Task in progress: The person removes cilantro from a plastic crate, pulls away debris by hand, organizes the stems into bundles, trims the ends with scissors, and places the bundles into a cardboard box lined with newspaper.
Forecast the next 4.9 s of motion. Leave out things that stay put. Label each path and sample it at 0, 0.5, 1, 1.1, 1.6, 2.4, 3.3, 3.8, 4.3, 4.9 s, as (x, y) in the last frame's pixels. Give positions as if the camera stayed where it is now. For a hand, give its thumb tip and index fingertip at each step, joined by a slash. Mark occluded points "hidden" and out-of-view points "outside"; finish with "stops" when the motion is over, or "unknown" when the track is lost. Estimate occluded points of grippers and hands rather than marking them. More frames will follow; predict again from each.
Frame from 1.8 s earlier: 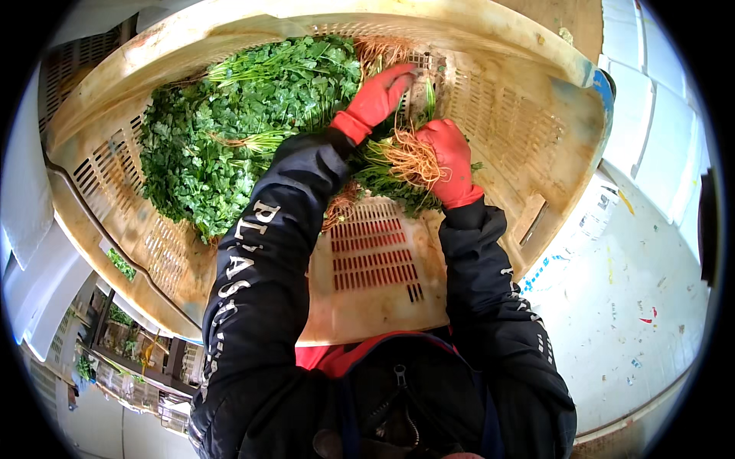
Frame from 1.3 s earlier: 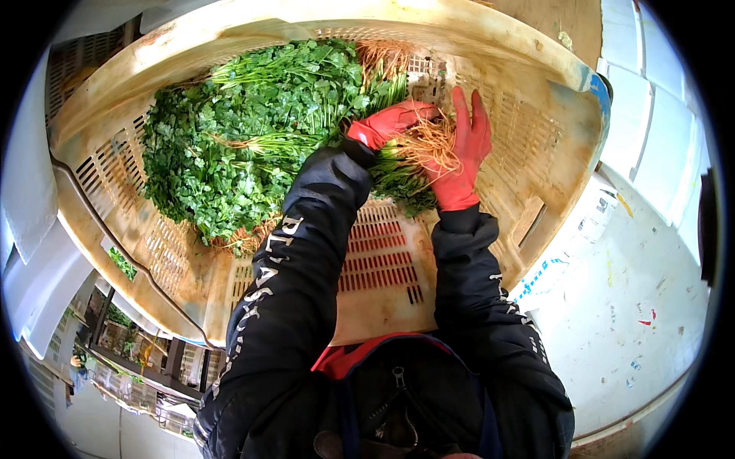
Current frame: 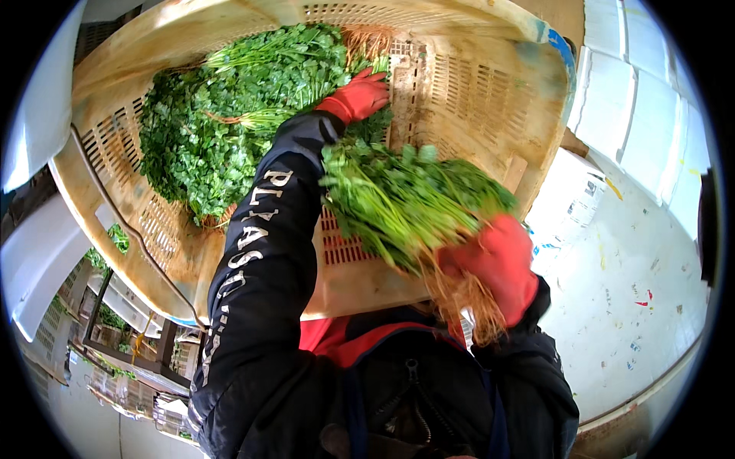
bunch of cilantro with roots: (416, 218) (325, 214) (336, 221) (310, 204) (218, 408) (185, 356) (189, 378) stops
left hand: (384, 101)/(388, 93) (185, 169)/(214, 132) (222, 321)/(223, 304) (235, 341)/(234, 323) (213, 432)/(134, 422) (177, 381)/(175, 367) (174, 405)/(166, 400) (178, 391)/(168, 388) (172, 395)/(157, 393) (176, 384)/(168, 379)
right hand: (447, 263)/(444, 254) (367, 231)/(372, 216) (381, 199)/(378, 189) (341, 194)/(341, 182) (176, 438)/(169, 430) (141, 368)/(135, 352) (143, 349)/(138, 345) (162, 371)/(154, 358) (159, 365)/(153, 358) (151, 374)/(148, 366)

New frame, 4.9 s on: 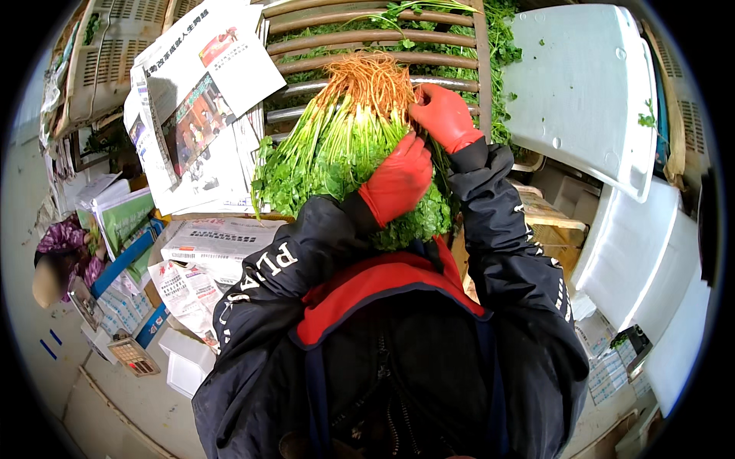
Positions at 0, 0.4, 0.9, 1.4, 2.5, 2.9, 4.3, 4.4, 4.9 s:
bunch of cilantro with roots: (350, 147) (356, 147) (363, 149) (362, 150) (353, 146) (348, 160) (361, 150) (366, 154) (362, 159)
loose cilantro sprig: hidden hidden hidden hidden hidden hidden (328, 251) (484, 215) (551, 42)
left hand: (425, 181)/(427, 163) (427, 182)/(432, 165) (370, 157)/(361, 137) (406, 132)/(397, 127) (434, 146)/(436, 127) (281, 204)/(274, 192) (323, 147)/(333, 136) (326, 149)/(332, 134) (320, 121)/(294, 105)
right hand: (411, 104)/(417, 101) (481, 48)/(476, 47) (423, 121)/(423, 95) (431, 122)/(433, 99) (497, 209)/(484, 210) (463, 111)/(451, 93) (387, 277)/(359, 265) (614, 189)/(590, 176) (351, 107)/(347, 101)

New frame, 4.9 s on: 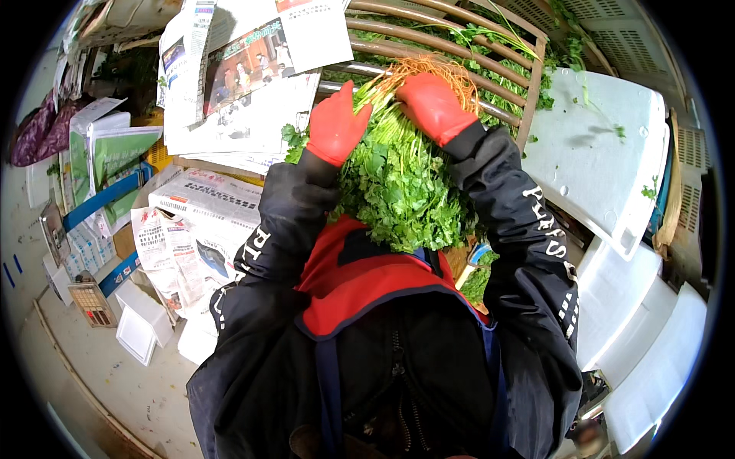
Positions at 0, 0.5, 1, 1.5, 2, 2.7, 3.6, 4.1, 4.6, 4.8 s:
bunch of cilantro with roots: (402, 155) (412, 148) (411, 151) (411, 150) (409, 144) (394, 142) (398, 142) stops
left hand: (371, 106)/(349, 83) (387, 129)/(358, 92) (395, 136)/(364, 97) (387, 129)/(360, 110) (380, 133)/(365, 102) (441, 204)/(453, 166) (449, 199)/(457, 181) (444, 195)/(455, 180) (446, 193)/(461, 171) (438, 187)/(442, 167)
right hand: (405, 103)/(403, 96) (405, 249)/(407, 240) (419, 164)/(420, 156) (401, 155)/(396, 141) (411, 169)/(405, 144) (458, 128)/(474, 110) (461, 136)/(468, 129) (458, 123)/(465, 120) (480, 137)/(478, 136) (488, 138)/(486, 139)

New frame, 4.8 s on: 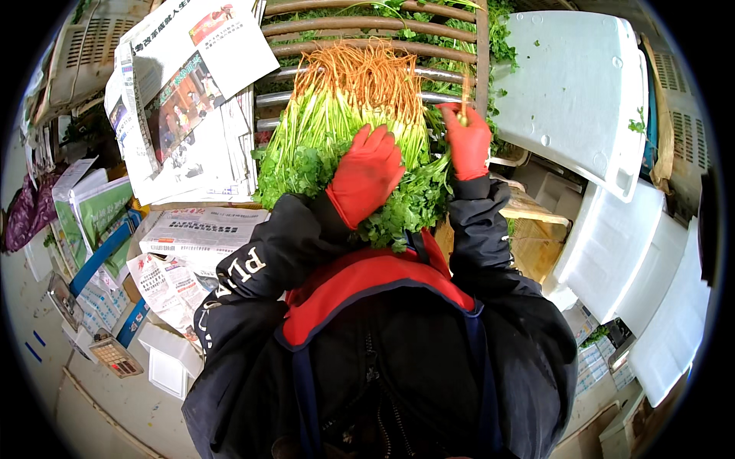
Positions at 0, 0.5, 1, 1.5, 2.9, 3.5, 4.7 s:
left hand: (399, 172)/(398, 150) (381, 163)/(377, 147) (383, 157)/(380, 144) (382, 156)/(382, 139) (372, 159)/(372, 144) stops
right hand: (442, 107)/(442, 109) (407, 113)/(421, 102) (434, 123)/(438, 119) (434, 108)/(442, 101) (401, 101)/(412, 76) (364, 89)/(374, 90) (378, 106)/(376, 97)

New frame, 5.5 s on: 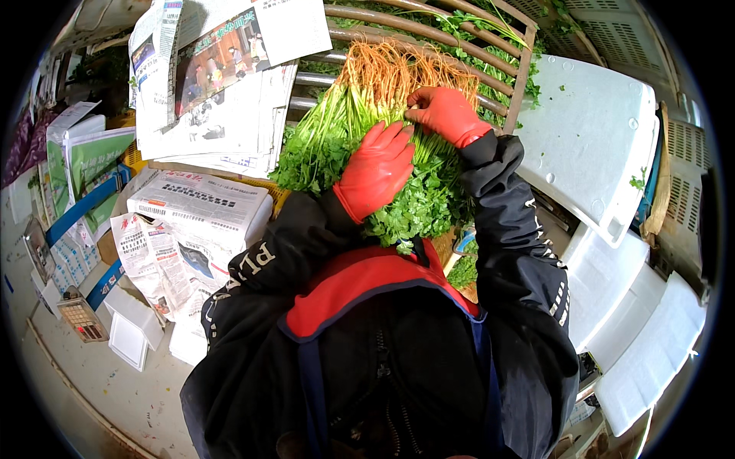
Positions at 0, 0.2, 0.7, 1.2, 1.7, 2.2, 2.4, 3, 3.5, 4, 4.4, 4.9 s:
bunch of cilantro with roots: (388, 138) (388, 135) (389, 135) (399, 138) (382, 134) (381, 134) (380, 132) (392, 134) (390, 133) (389, 135) (398, 144) (404, 150)
left hand: (407, 168)/(415, 145) (407, 168)/(414, 145) (410, 163)/(416, 139) (416, 176)/(418, 160) (413, 176)/(415, 162) (413, 177)/(414, 165) (413, 176)/(413, 166) (415, 177)/(422, 164) (401, 129)/(387, 106) (421, 142)/(410, 111) (385, 107)/(372, 87) (399, 110)/(386, 101)
right hand: (409, 112)/(414, 106) (429, 89)/(425, 96) (410, 118)/(414, 121) (578, 140)/(563, 120) (399, 87)/(397, 75) (388, 104)/(386, 90) (388, 110)/(393, 107) (501, 75)/(502, 67) (443, 101)/(447, 96) (423, 91)/(428, 83) (446, 106)/(453, 92) (438, 109)/(440, 92)

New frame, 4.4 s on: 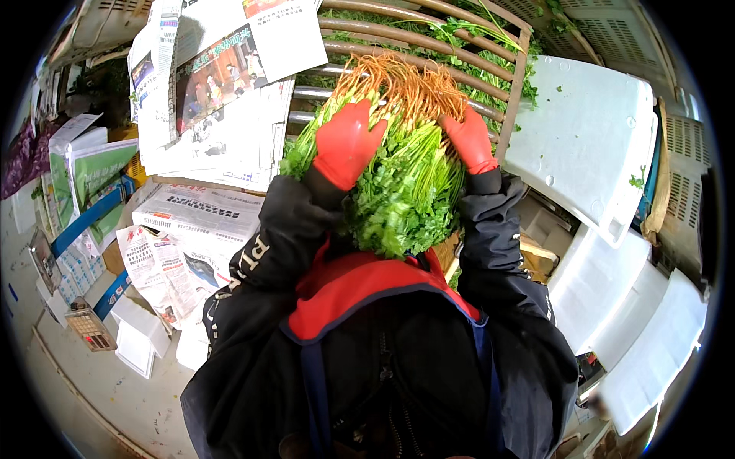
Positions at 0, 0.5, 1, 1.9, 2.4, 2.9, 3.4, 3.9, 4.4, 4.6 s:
bunch of cilantro with roots: (396, 155) (402, 160) (404, 163) (410, 169) (413, 169) (417, 170) (422, 183) (414, 167) stops
left hand: (381, 119)/(368, 100) (396, 121)/(383, 112) (404, 123)/(394, 125) (399, 119)/(385, 112) (409, 119)/(406, 119) (429, 119)/(416, 102) (433, 125)/(429, 105) (434, 119)/(425, 97) (432, 116)/(420, 99) (429, 117)/(420, 103)
right hand: (442, 115)/(449, 100) (435, 118)/(436, 101) (429, 116)/(428, 99) (442, 119)/(437, 111) (440, 117)/(434, 107) (441, 119)/(438, 108) (468, 138)/(464, 130) (450, 112)/(450, 100) (448, 112)/(446, 96) (439, 110)/(437, 91)

